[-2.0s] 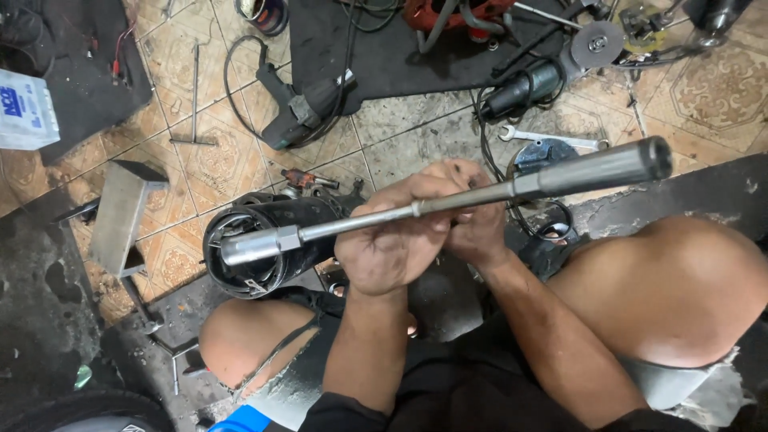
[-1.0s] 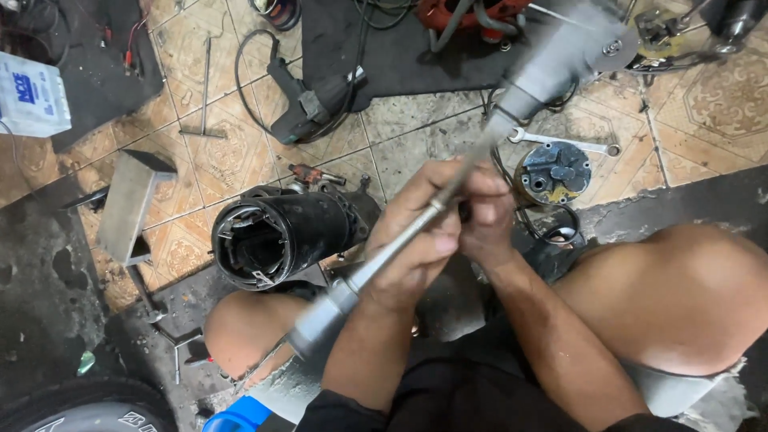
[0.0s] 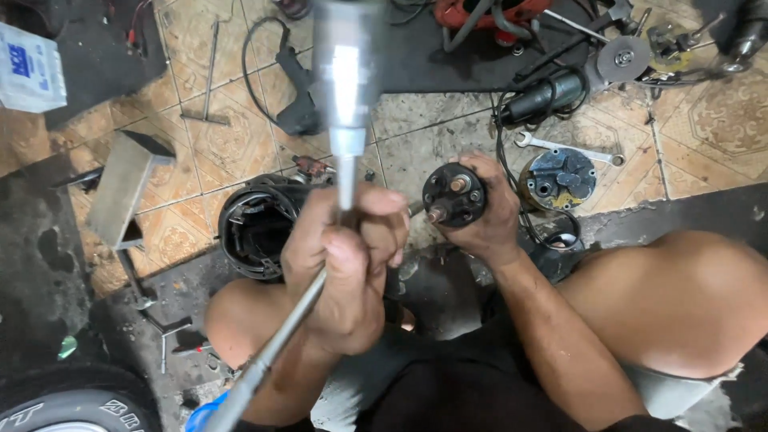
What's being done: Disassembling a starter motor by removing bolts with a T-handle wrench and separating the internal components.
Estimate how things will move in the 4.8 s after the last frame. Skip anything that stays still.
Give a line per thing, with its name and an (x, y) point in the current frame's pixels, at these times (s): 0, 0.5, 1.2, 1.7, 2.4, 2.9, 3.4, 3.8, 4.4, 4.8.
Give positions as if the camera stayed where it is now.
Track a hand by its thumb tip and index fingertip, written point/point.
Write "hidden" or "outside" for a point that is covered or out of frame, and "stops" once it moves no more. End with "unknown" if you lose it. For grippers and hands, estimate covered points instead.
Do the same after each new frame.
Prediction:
large Y-shaped socket wrench: (346, 228) (384, 230) (384, 237) (367, 166) (420, 146) (429, 133) (424, 132) (443, 147) (448, 172) (468, 173)
black cylindrical starter solenoid: (455, 197) (472, 211) (465, 215) (470, 208) (484, 200) (497, 183) (494, 175) (495, 184) stops
left hand: (338, 234)/(392, 197) (397, 218)/(438, 197) (412, 223)/(424, 172) (416, 152)/(401, 158) (459, 122)/(459, 91) (429, 121)/(442, 146) (426, 92)/(467, 132) (408, 170)/(480, 140) (488, 144)/(490, 165) (443, 195)/(500, 165)
right hand: (429, 209)/(465, 166) (439, 213)/(472, 170) (439, 228)/(468, 181) (441, 220)/(476, 180) (456, 212)/(496, 169) (470, 188)/(508, 159) (455, 189)/(507, 153) (454, 196)/(509, 156) (455, 197)/(500, 157) (451, 200)/(507, 157)

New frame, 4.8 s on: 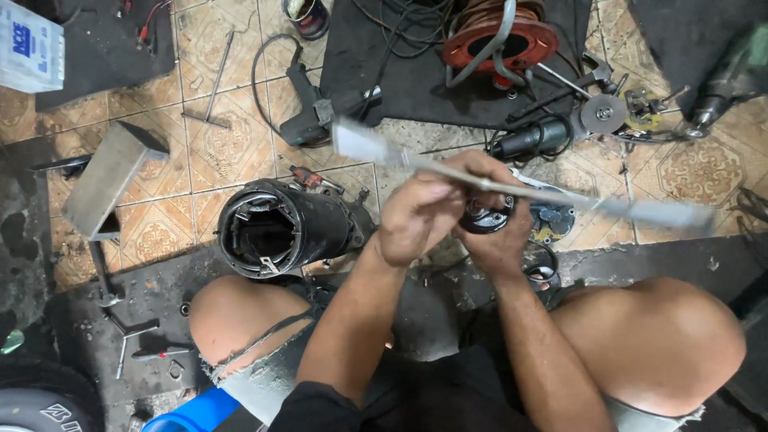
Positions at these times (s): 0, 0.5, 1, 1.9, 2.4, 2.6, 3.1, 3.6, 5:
large Y-shaped socket wrench: (482, 182) (523, 166) (483, 166) (464, 156) (443, 178) (461, 168) (503, 180) (439, 173) (426, 172)
left hand: (458, 199)/(511, 178) (463, 163)/(486, 190) (526, 179)/(508, 194) (446, 181)/(495, 156) (507, 173)/(480, 198) (499, 159)/(496, 187) (496, 195)/(521, 193) (492, 182)/(472, 201) (476, 151)/(476, 188)
right hand: (449, 218)/(503, 184) (452, 217)/(497, 182) (448, 214)/(505, 177) (444, 222)/(497, 183) (442, 223)/(491, 188) (445, 222)/(494, 182) (441, 223)/(476, 198) (448, 211)/(493, 180) (440, 226)/(499, 186)

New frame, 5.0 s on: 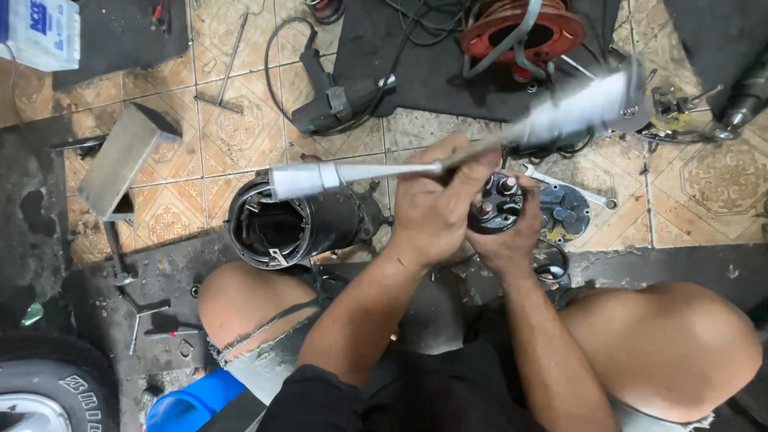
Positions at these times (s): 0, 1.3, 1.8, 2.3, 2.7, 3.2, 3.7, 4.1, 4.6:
large Y-shaped socket wrench: (437, 168) (475, 170) (475, 181) (407, 177) (423, 204) (428, 189) (424, 189) (438, 194) (409, 196)
black cylindrical starter solenoid: (494, 204) (489, 213) (490, 210) (493, 208) (487, 209) (479, 214) (476, 217) (485, 218) (479, 208)
left hand: (490, 148)/(488, 185) (518, 164)/(499, 191) (494, 190)/(517, 184) (436, 186)/(443, 169) (449, 219)/(454, 202) (449, 212)/(448, 214) (449, 218)/(447, 209) (461, 216)/(458, 213) (436, 203)/(438, 204)
right hand: (449, 221)/(511, 182) (443, 225)/(491, 184) (448, 215)/(499, 181) (455, 222)/(511, 179) (451, 219)/(493, 185) (460, 213)/(486, 187) (471, 212)/(484, 186) (479, 212)/(490, 186) (452, 227)/(490, 184)

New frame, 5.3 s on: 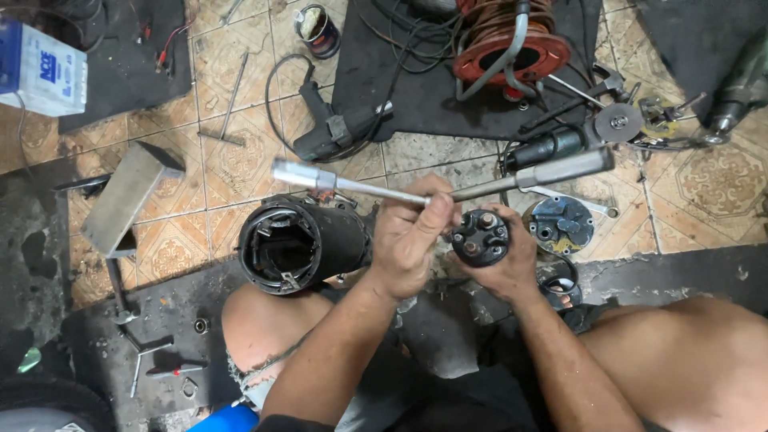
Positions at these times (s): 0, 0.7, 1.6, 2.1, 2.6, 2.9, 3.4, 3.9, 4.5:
large Y-shaped socket wrench: (434, 200) (432, 204) (504, 171) (496, 177) (499, 177) (429, 177) (416, 218) (434, 201) (427, 185)
black cylindrical starter solenoid: (481, 238) (481, 239) (501, 226) (509, 226) (496, 227) (491, 229) (479, 233) (481, 224) (488, 218)
left hand: (444, 192)/(460, 219) (439, 192)/(462, 223) (484, 183)/(533, 170) (518, 178)/(533, 187) (524, 197)/(504, 188) (461, 172)/(476, 166) (449, 240)/(447, 226) (461, 223)/(453, 218) (451, 209)/(450, 203)
right hand: (451, 255)/(488, 207) (449, 258)/(487, 209) (465, 244)/(519, 197) (469, 240)/(518, 196) (461, 243)/(515, 204) (456, 239)/(503, 200) (468, 228)/(484, 203) (474, 221)/(485, 197) (471, 227)/(503, 199)

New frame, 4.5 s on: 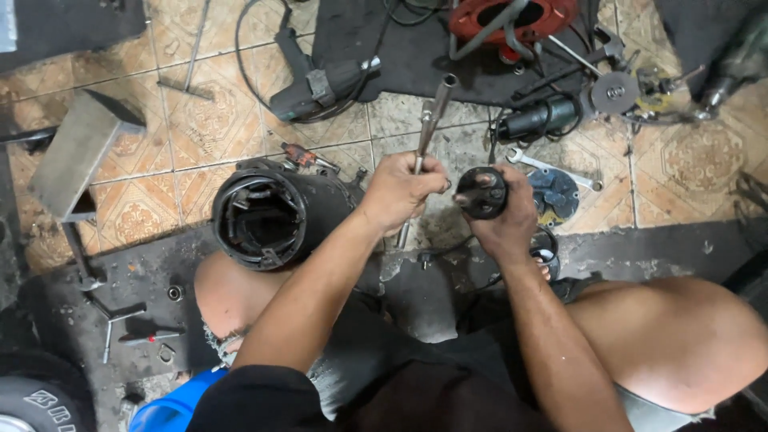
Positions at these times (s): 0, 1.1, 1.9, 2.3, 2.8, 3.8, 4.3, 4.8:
large Y-shaped socket wrench: (420, 156) (385, 107) (448, 186) (443, 184) (437, 179) (403, 181) (414, 183) (414, 183)
black cylindrical starter solenoid: (481, 193) (467, 183) (454, 204) (447, 203) (448, 202) (466, 192) (478, 189) (482, 205)
left hand: (445, 184)/(444, 177) (416, 119)/(419, 107) (449, 204)/(444, 182) (435, 203)/(437, 189) (431, 192)/(433, 180) (403, 189)/(398, 183) (435, 239)/(425, 230) (460, 363)/(473, 348)
right hand: (463, 202)/(499, 174) (460, 188)/(472, 164) (447, 216)/(470, 188) (453, 226)/(465, 184) (456, 223)/(469, 183) (444, 213)/(476, 186) (438, 196)/(490, 166) (449, 215)/(496, 179)

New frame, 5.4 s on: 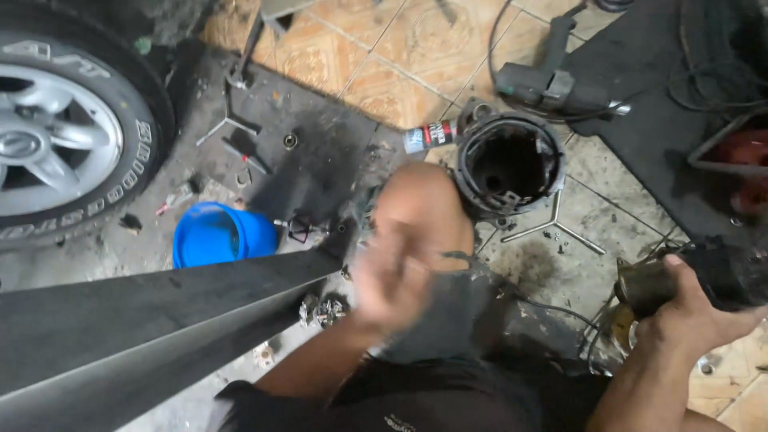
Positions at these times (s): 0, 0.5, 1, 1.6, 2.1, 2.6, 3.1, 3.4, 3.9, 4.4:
black cylindrical starter solenoid: (690, 282) (650, 273) (634, 287) (709, 336) (735, 339) (741, 343) (757, 352) (724, 323) (726, 318) (713, 329)
right hand: (682, 262)/(750, 266) (591, 272)/(673, 268) (592, 282)/(668, 274) (667, 314)/(762, 335) (693, 312)/outside (694, 312)/outside (705, 319)/outside (673, 298)/outside (663, 289)/outside (650, 309)/(762, 315)

